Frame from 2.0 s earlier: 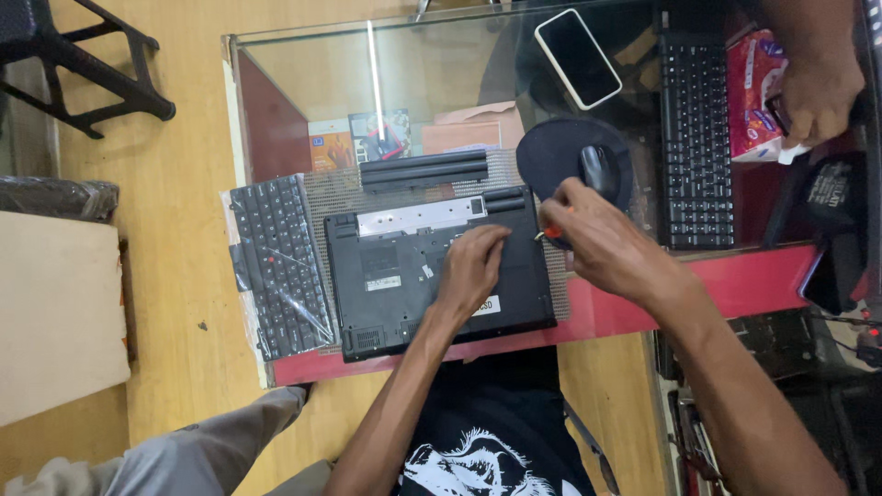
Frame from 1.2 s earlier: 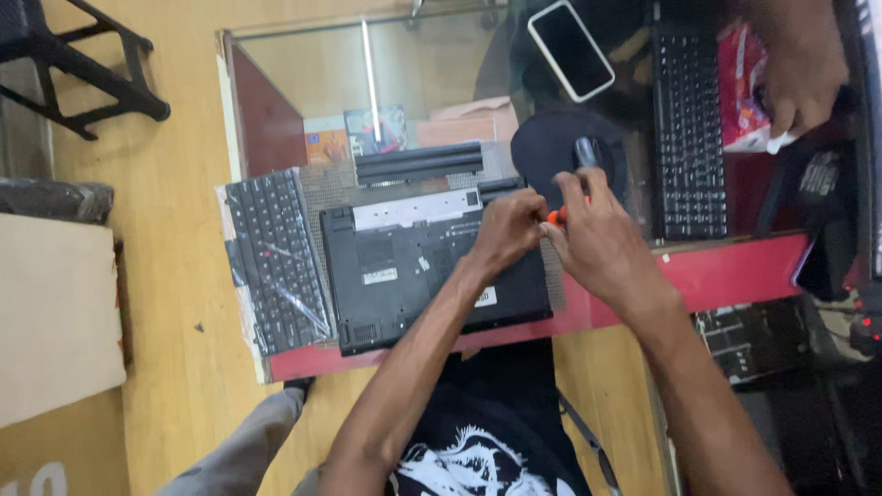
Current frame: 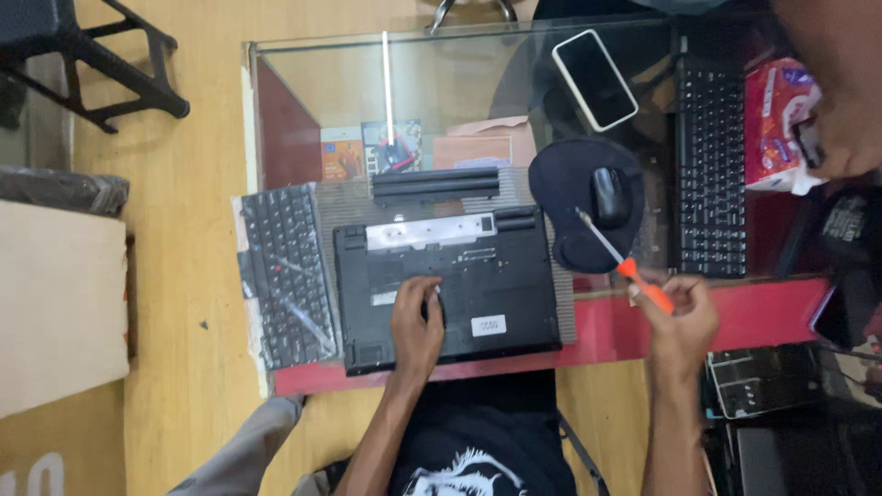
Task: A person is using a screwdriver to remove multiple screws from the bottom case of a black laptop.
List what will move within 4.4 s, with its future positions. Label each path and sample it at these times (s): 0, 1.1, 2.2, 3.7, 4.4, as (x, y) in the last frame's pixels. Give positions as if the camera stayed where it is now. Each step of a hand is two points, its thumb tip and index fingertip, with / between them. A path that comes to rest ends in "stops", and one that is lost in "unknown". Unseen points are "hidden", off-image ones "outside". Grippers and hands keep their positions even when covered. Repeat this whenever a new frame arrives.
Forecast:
orange and black screwdriver: (627, 267) (533, 359) (523, 333) (536, 332) (600, 269)
left hand: (432, 292)/(442, 283) (516, 253)/(529, 257) (518, 242)/(529, 257) (514, 267)/(523, 271) (539, 336)/(536, 277)
right hand: (633, 286)/(664, 291) (542, 365)/(543, 374) (517, 348)/(515, 320) (542, 336)/(521, 333) (606, 269)/(627, 265)

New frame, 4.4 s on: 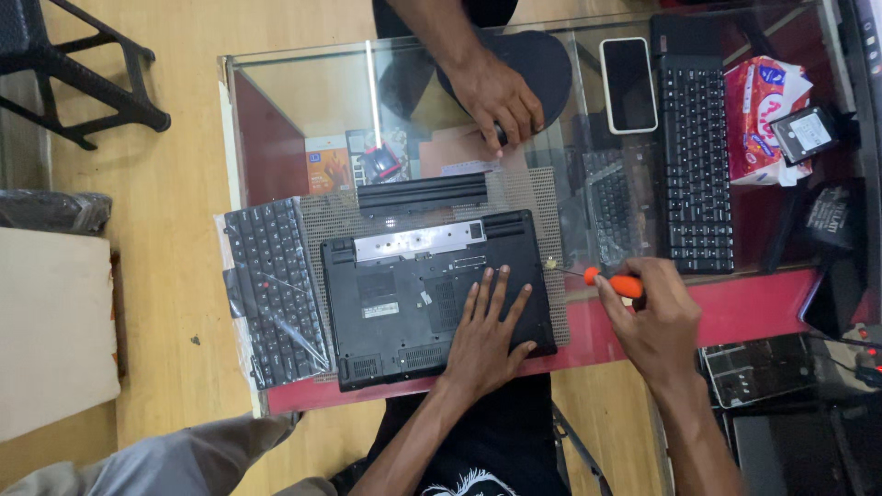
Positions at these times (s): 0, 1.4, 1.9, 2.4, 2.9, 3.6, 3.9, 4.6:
orange and black screwdriver: (594, 277) (563, 252) (557, 267) (564, 269) (619, 285) (572, 299) (566, 296) (573, 298)
left hand: (535, 345)/(530, 285) (556, 260)/(549, 257) (561, 268)/(562, 259) (554, 265)/(559, 256) (413, 311)/(420, 291) (428, 297)/(425, 271) (445, 286)/(432, 271) (451, 283)/(439, 279)
right hand: (600, 277)/(620, 273) (560, 267)/(565, 227) (577, 268)/(566, 245) (570, 263)/(574, 238) (662, 294)/(642, 294) (569, 316)/(584, 308) (561, 309)/(580, 305) (472, 325)/(487, 275)

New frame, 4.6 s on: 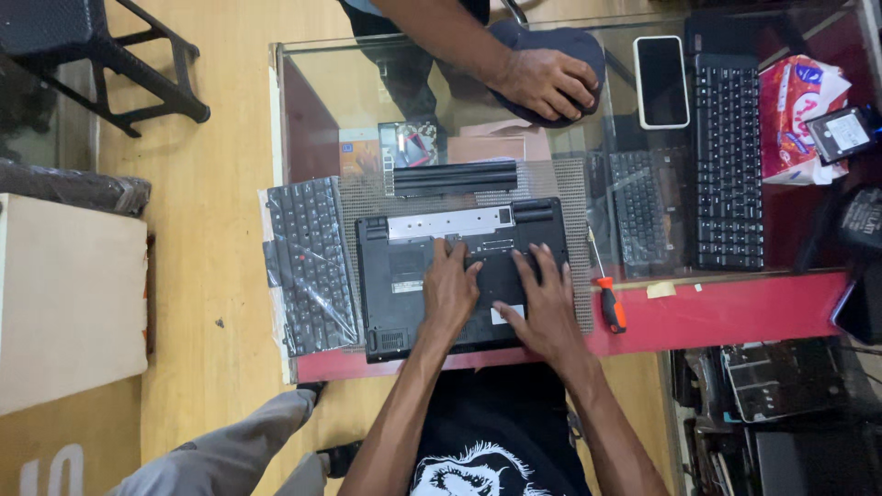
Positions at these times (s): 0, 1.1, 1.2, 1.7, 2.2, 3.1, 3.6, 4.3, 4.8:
orange and black screwdriver: (604, 281) (604, 281) (604, 281) (604, 281) (604, 281) (604, 281) (604, 281) (604, 281) (625, 277)
left hand: (480, 262)/(468, 258) (478, 254)/(467, 257) (478, 256)/(467, 259) (468, 259)/(455, 246) (450, 270)/(454, 259) (489, 323)/(493, 321) (498, 317)/(495, 323) (506, 320)/(496, 327) (496, 330)/(497, 328)
right hand: (499, 302)/(516, 254) (490, 322)/(527, 266) (491, 325)/(527, 266) (522, 353)/(566, 317) (494, 336)/(550, 289) (567, 346)/(569, 337) (549, 339)/(548, 339) (551, 340)/(552, 339) (633, 311)/(647, 293)

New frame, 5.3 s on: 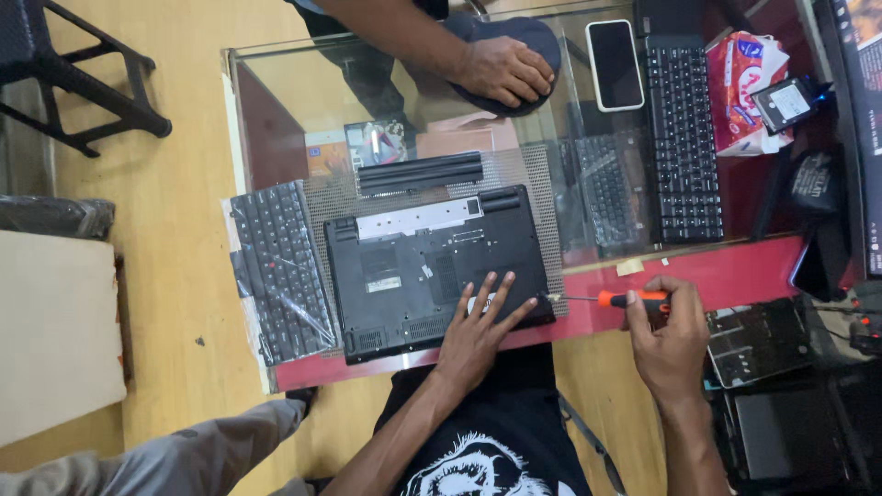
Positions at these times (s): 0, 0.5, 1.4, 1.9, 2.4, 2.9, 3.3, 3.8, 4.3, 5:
orange and black screwdriver: (606, 298) (603, 294) (564, 287) (564, 287) (589, 292) (618, 254) (579, 252) (566, 253) (577, 244) (594, 228)
left hand: (501, 331)/(535, 298) (499, 337)/(534, 297) (563, 289)/(566, 282) (571, 291)/(557, 289) (547, 297)/(547, 260) (460, 269)/(447, 245) (463, 250)/(448, 245) (458, 245)/(449, 248) (457, 249)/(449, 247) (490, 284)/(486, 248)
right hand: (633, 292)/(653, 285) (625, 291)/(641, 285) (577, 287)/(572, 272) (563, 299)/(572, 266) (603, 303)/(613, 298) (635, 269)/(637, 258) (578, 275)/(592, 263) (498, 257)/(487, 237) (522, 251)/(515, 238) (628, 227)/(631, 222)

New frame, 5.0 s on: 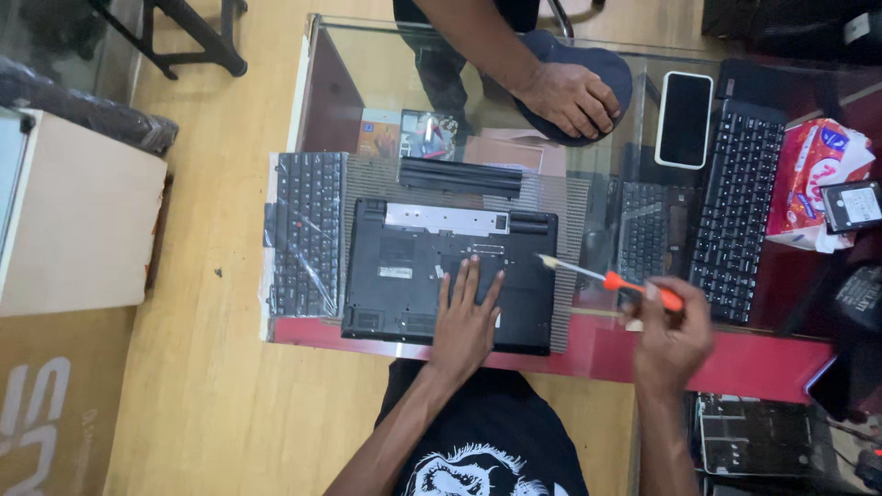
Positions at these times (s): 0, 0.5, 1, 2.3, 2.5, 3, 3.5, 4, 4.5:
orange and black screwdriver: (612, 280) (566, 274) (558, 277) (517, 264) (511, 262) (516, 271) (530, 266) (612, 287) (625, 270)
left hand: (497, 304)/(502, 269) (498, 313)/(502, 277) (497, 313)/(505, 271) (514, 264)/(527, 260) (517, 257)/(511, 259) (528, 270)/(524, 263) (529, 266)/(527, 262) (467, 292)/(465, 264) (486, 292)/(487, 253)
right hand: (648, 288)/(652, 284) (593, 266)/(595, 262) (579, 278)/(580, 273) (520, 259)/(520, 239) (511, 271)/(508, 240) (520, 279)/(508, 249) (539, 276)/(539, 254) (625, 303)/(626, 299) (637, 284)/(662, 280)

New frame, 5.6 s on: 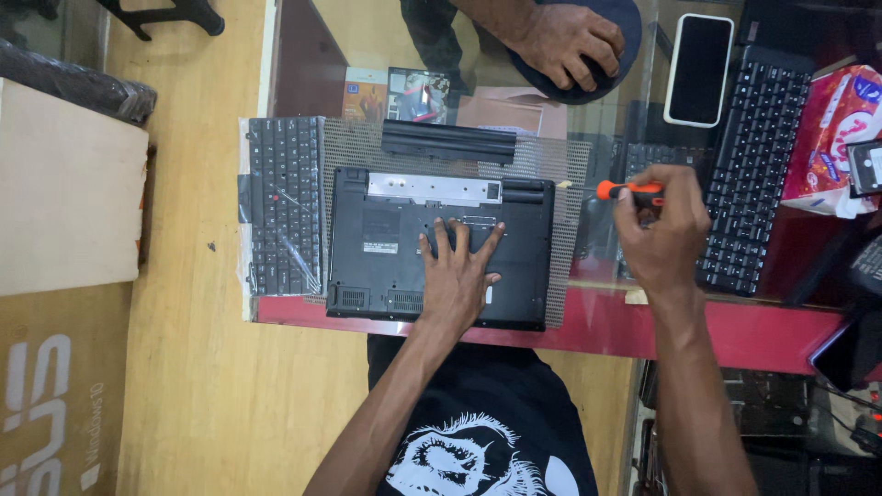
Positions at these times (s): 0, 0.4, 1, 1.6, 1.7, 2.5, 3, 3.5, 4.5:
orange and black screwdriver: (609, 190) (607, 184) (606, 186) (584, 175) (584, 172) (607, 231) (596, 234) (583, 236) (556, 241)
left hand: (496, 278)/(499, 226) (496, 276)/(497, 227) (497, 277)/(499, 223) (498, 278)/(498, 225) (498, 277)/(497, 227) (497, 276)/(498, 225) (497, 275)/(497, 224) (545, 248)/(553, 235) (554, 238)/(554, 241)
right hand: (627, 190)/(642, 181) (627, 178)/(638, 169) (628, 181)/(640, 174) (602, 186)/(598, 167) (589, 180)/(595, 162) (614, 231)/(620, 225) (601, 237)/(607, 229) (566, 269)/(553, 237) (580, 260)/(558, 226)

